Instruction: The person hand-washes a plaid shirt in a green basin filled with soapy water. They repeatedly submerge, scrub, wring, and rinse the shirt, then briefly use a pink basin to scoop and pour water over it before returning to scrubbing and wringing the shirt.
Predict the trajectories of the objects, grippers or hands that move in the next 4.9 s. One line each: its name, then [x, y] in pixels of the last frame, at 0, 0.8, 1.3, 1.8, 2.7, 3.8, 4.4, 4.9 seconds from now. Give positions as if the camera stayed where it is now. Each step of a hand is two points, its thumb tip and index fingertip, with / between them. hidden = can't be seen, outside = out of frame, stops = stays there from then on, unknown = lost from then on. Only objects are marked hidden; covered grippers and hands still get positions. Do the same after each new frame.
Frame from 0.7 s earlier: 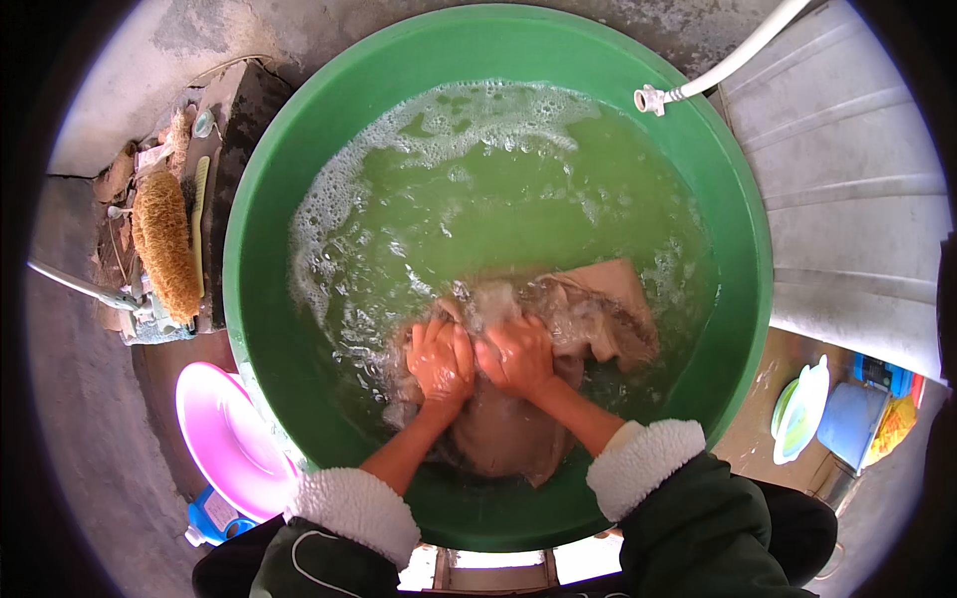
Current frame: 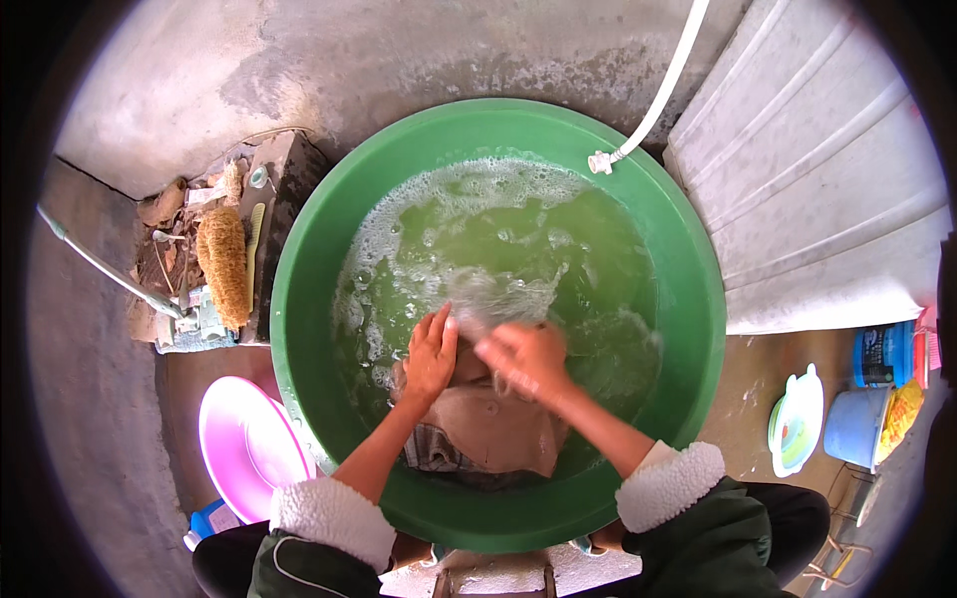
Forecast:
brown fleece-lined plaid shirt: [481, 401] [481, 379] [474, 413] [480, 403] [477, 413] [469, 413] [465, 411] [486, 418]
left hand: [450, 326]/[443, 314] [432, 303]/[423, 298] [458, 396]/[451, 380] [451, 332]/[451, 335] [464, 362]/[458, 362] [468, 351]/[465, 353] [437, 408]/[432, 407] [433, 373]/[432, 384]
right hand: [493, 351]/[507, 353] [502, 271]/[519, 266] [478, 407]/[493, 387] [475, 297]/[487, 307] [476, 353]/[486, 358] [486, 348]/[492, 360] [459, 427]/[480, 414] [475, 343]/[492, 338]

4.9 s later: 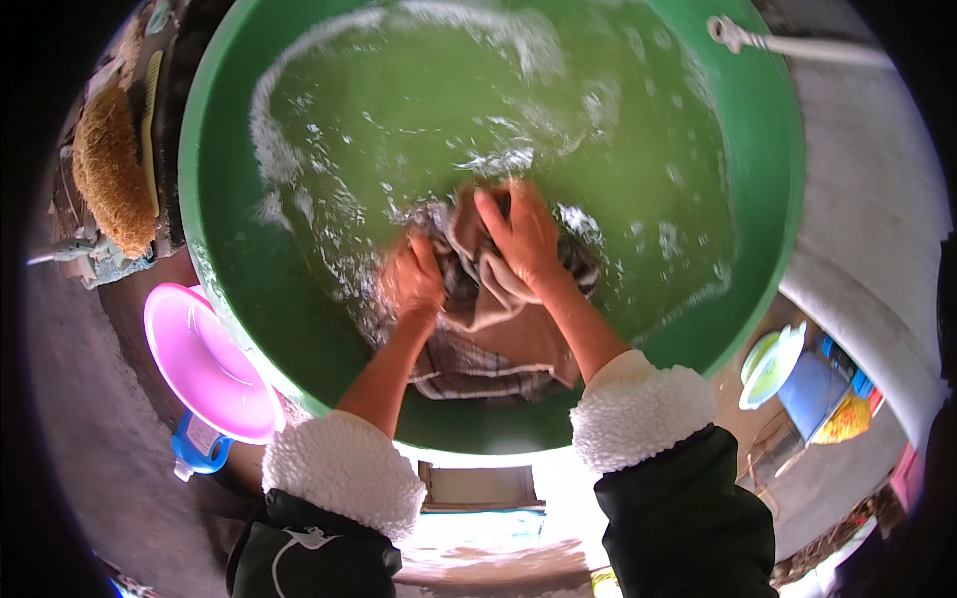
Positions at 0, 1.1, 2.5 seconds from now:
brown fleece-lined plaid shirt: [486, 303] [569, 311] [507, 271]
left hand: [417, 236]/[412, 243] [363, 292]/[389, 289] [489, 152]/[477, 146]
right hand: [483, 208]/[505, 198] [721, 383]/[765, 309] [511, 149]/[529, 140]

